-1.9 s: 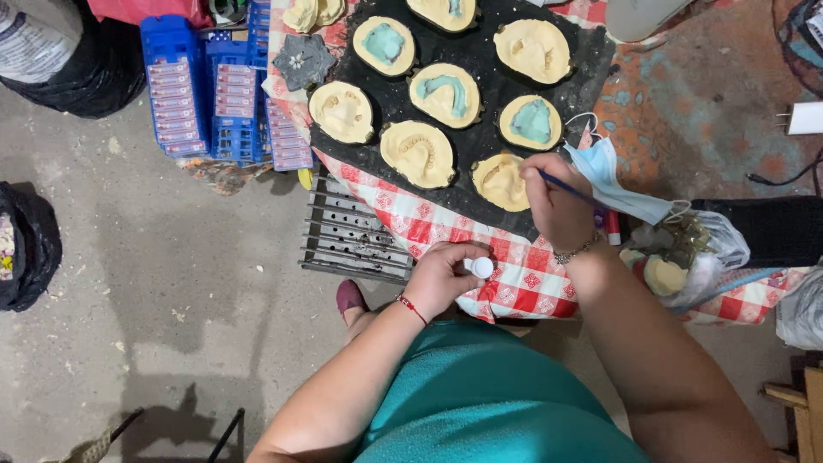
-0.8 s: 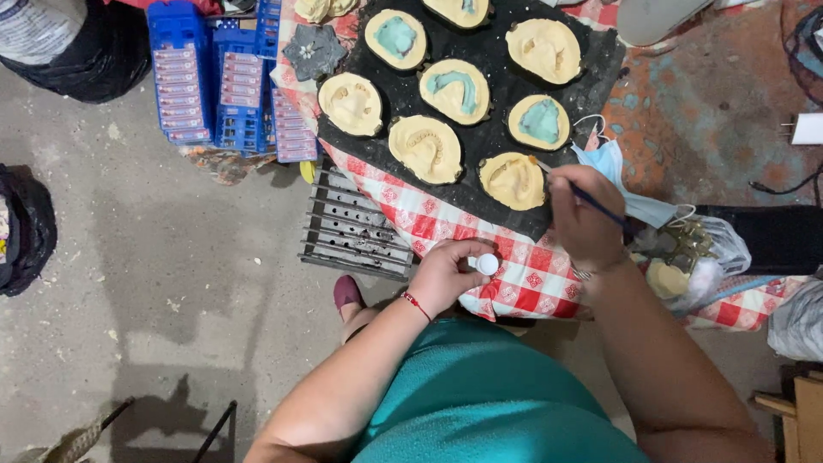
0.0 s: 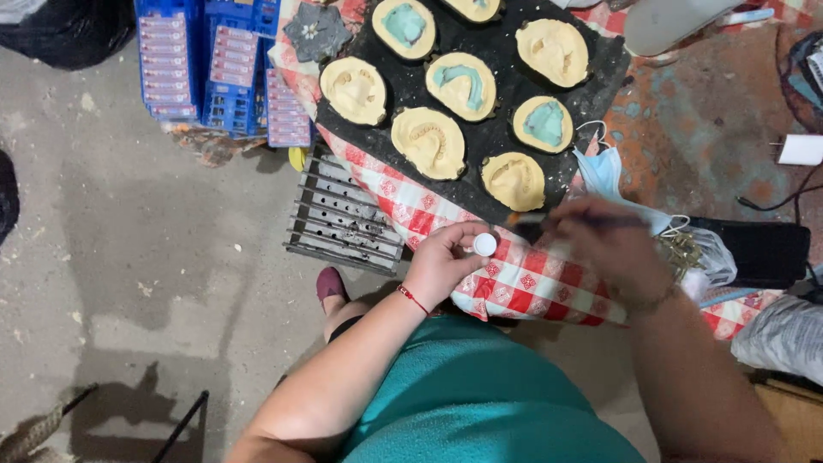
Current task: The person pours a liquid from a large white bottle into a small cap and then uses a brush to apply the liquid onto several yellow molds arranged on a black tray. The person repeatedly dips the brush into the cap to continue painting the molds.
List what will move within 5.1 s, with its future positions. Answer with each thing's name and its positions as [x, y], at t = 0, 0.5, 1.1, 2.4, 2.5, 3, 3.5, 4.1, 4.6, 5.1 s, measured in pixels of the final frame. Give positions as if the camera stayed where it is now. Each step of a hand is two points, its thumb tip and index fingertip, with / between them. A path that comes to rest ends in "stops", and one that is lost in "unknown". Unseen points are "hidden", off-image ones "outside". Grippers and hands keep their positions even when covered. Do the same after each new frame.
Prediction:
small white cap: [485, 244] [486, 260] [486, 261] [488, 248] [490, 249] [486, 258] stops
blue-handled paintbrush: [581, 221] [540, 149] [534, 149] [570, 257] [568, 269] [595, 177] [540, 156] [566, 146] [601, 132] [601, 144]
left hand: [492, 263]/[490, 233] [484, 277]/[486, 250] [484, 279]/[486, 252] [498, 268]/[494, 236] [500, 270]/[496, 237] [495, 277]/[493, 246] [491, 280]/[489, 251] stops
right hand: [554, 223]/[550, 217] [528, 156]/[539, 157] [523, 163]/[540, 167] [525, 254]/[516, 249] [524, 260]/[517, 257] [554, 179]/[551, 188] [529, 168]/[540, 175] [540, 160]/[545, 174] [565, 138]/[561, 151] [570, 139]/[564, 147]

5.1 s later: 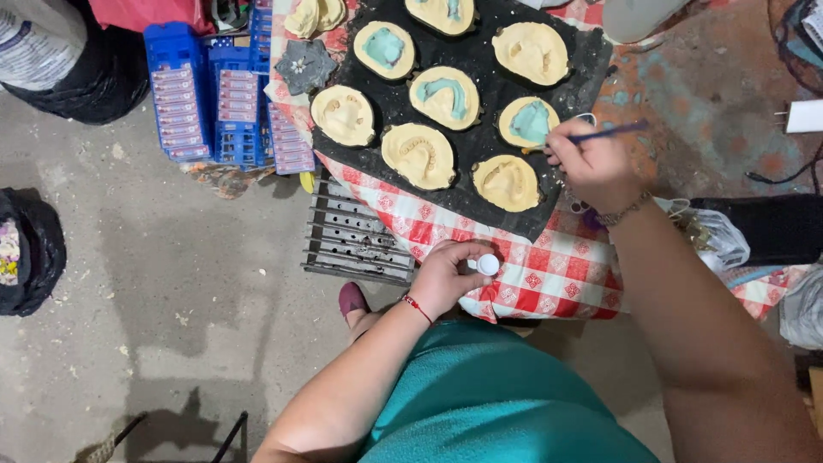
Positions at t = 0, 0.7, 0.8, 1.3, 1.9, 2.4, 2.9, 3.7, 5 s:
blue-handled paintbrush: [585, 138] [539, 276] [538, 275] [525, 165] [536, 154] [533, 160] [548, 168] [564, 196] [584, 142]
right hand: [553, 136]/[549, 145] [506, 270]/[502, 270] [505, 269]/[502, 269] [512, 171]/[521, 176] [516, 158]/[524, 163] [509, 167]/[515, 165] [518, 174]/[522, 179] [524, 187]/[519, 195] [556, 150]/[553, 160]

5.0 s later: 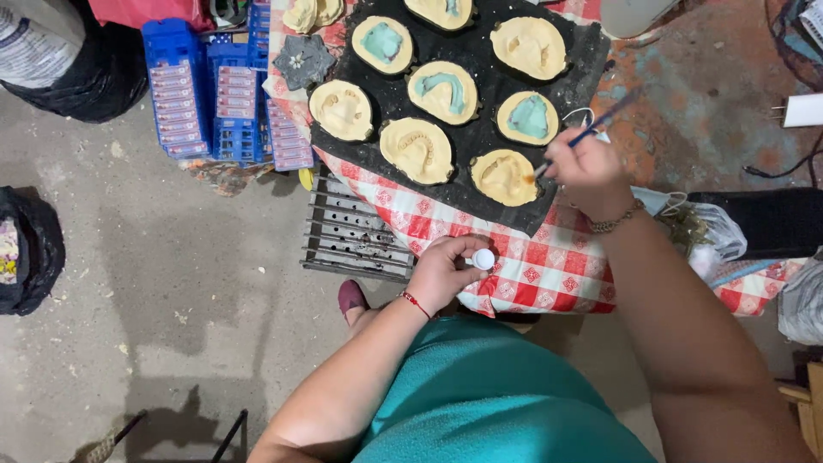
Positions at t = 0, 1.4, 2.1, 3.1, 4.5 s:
blue-handled paintbrush: [581, 136] [545, 164] [538, 174] [587, 111] [538, 172]
right hand: [553, 144]/[550, 154] [514, 158]/[514, 163] [506, 166]/[502, 170] [559, 114]/[555, 121] [520, 173]/[523, 172]

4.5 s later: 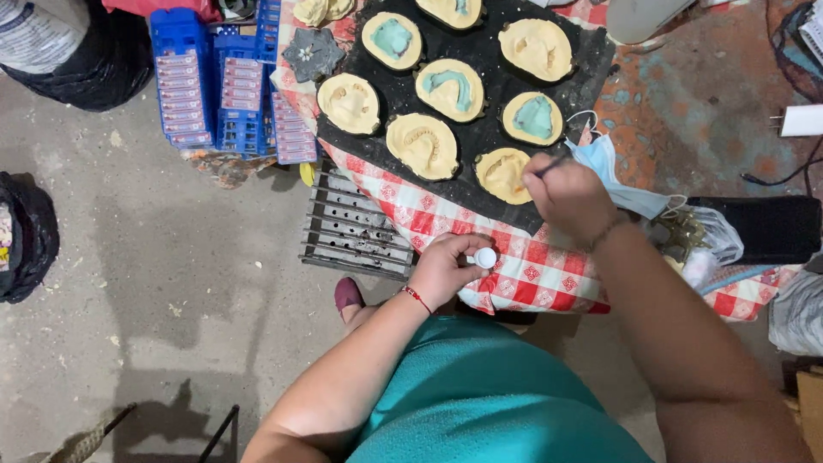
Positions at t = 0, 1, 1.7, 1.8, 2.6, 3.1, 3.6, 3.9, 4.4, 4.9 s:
small white cap: [485, 257] [485, 259] [484, 259] [484, 259] [485, 259] [483, 235] [499, 226] [501, 212] [494, 219] [492, 217]
blue-handled paintbrush: [543, 171] [516, 142] [550, 149] [553, 158] [579, 152] [608, 195] [597, 254] [580, 231] [568, 66] [533, 60]
left hand: [488, 275]/[487, 248] [487, 278]/[487, 250] [487, 276]/[487, 249] [487, 276]/[487, 249] [486, 277]/[487, 249] [492, 254]/[485, 220] [502, 244]/[502, 212] [504, 227]/[500, 200] [500, 235]/[492, 207] [499, 234]/[490, 208]
right hand: [525, 172]/[528, 171] [513, 152]/[530, 159] [526, 150]/[526, 154] [522, 158]/[521, 161] [547, 147]/[540, 153] [565, 188]/[550, 192] [548, 243]/[535, 238] [550, 214]/[537, 217] [541, 75]/[544, 89] [525, 73]/[530, 76]

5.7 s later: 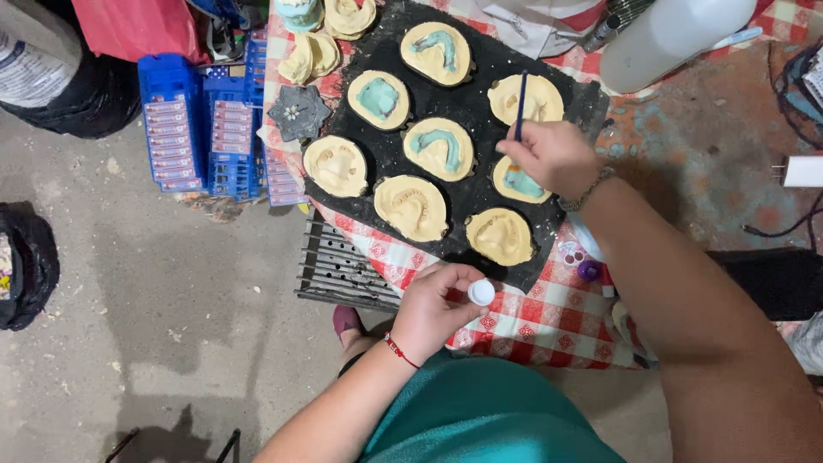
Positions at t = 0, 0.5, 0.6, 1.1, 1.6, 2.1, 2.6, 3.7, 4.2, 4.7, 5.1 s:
small white cap: [481, 292] [480, 294] [480, 295] [480, 296] [484, 298] [486, 301] [490, 300] [480, 276] [454, 287] [440, 368] outside
blue-handled paintbrush: [519, 122] [526, 125] [510, 129] [555, 112] [598, 143] [615, 123] [619, 139] [737, 118] [708, 48] [737, 271] outside
large white bottle: [675, 36] [675, 36] [675, 36] [675, 36] [675, 36] [675, 36] [675, 36] [675, 36] [682, 19] [641, 201] outside
left hand: [488, 311]/[478, 281] [487, 315]/[477, 284] [487, 315]/[477, 285] [488, 317]/[477, 285] [490, 318]/[479, 287] [494, 319]/[484, 288] [500, 320]/[489, 287] [490, 300]/[482, 266] [466, 308]/[453, 276] [441, 399]/[436, 335] outside
right hand: [510, 136]/[515, 147] [503, 142]/[506, 152] [496, 146]/[499, 157] [520, 137]/[522, 151] [558, 141]/[550, 156] [573, 127]/[566, 134] [581, 140]/[572, 149] [722, 72]/[743, 65] [656, 22]/outside [558, 264]/[738, 212] outside

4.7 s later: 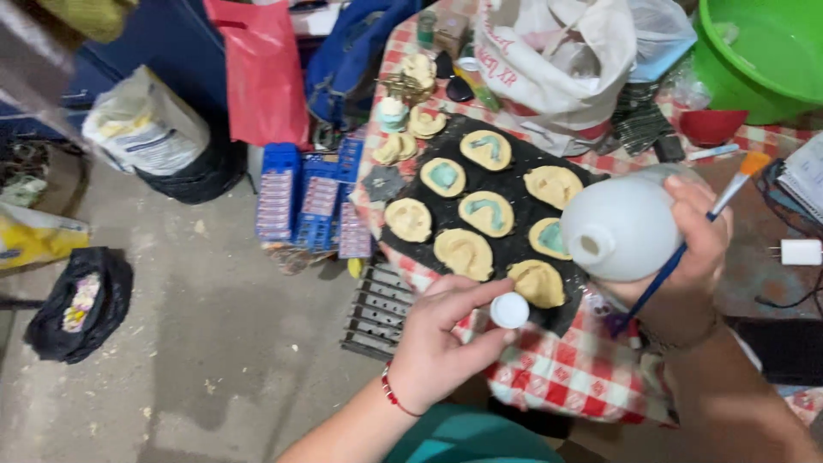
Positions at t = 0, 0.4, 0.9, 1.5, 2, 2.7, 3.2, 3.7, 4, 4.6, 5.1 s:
small white cap: [509, 310] [408, 462] outside outside [501, 370] [493, 317] [520, 292] [517, 311] [523, 318] [517, 323] [375, 399]
blue-handled paintbrush: [685, 246] [596, 431] outside outside [691, 345] [696, 160] [707, 211] [633, 316] [634, 336] [672, 249] [427, 351]
large white bottle: [634, 224] [544, 395] outside [562, 429] [635, 314] [668, 140] [661, 144] [661, 144] [661, 144] [661, 144] hidden
left hand: [509, 333]/[507, 287] outside/[413, 430] outside outside/[421, 437] [504, 397]/[506, 341] [501, 338]/[492, 301] [523, 307]/[519, 278] [528, 330]/[523, 298] [522, 333]/[525, 304] [519, 343]/[519, 304] [383, 417]/[375, 371]
right hand: [583, 258]/[675, 208] [529, 391]/[564, 408] outside [550, 424]/[587, 438] [583, 344]/[678, 300] [648, 150]/[713, 131] [684, 196]/[671, 186] [573, 312]/[566, 304] [571, 327]/[566, 323] [646, 249]/[627, 255] [425, 375]/[397, 351]

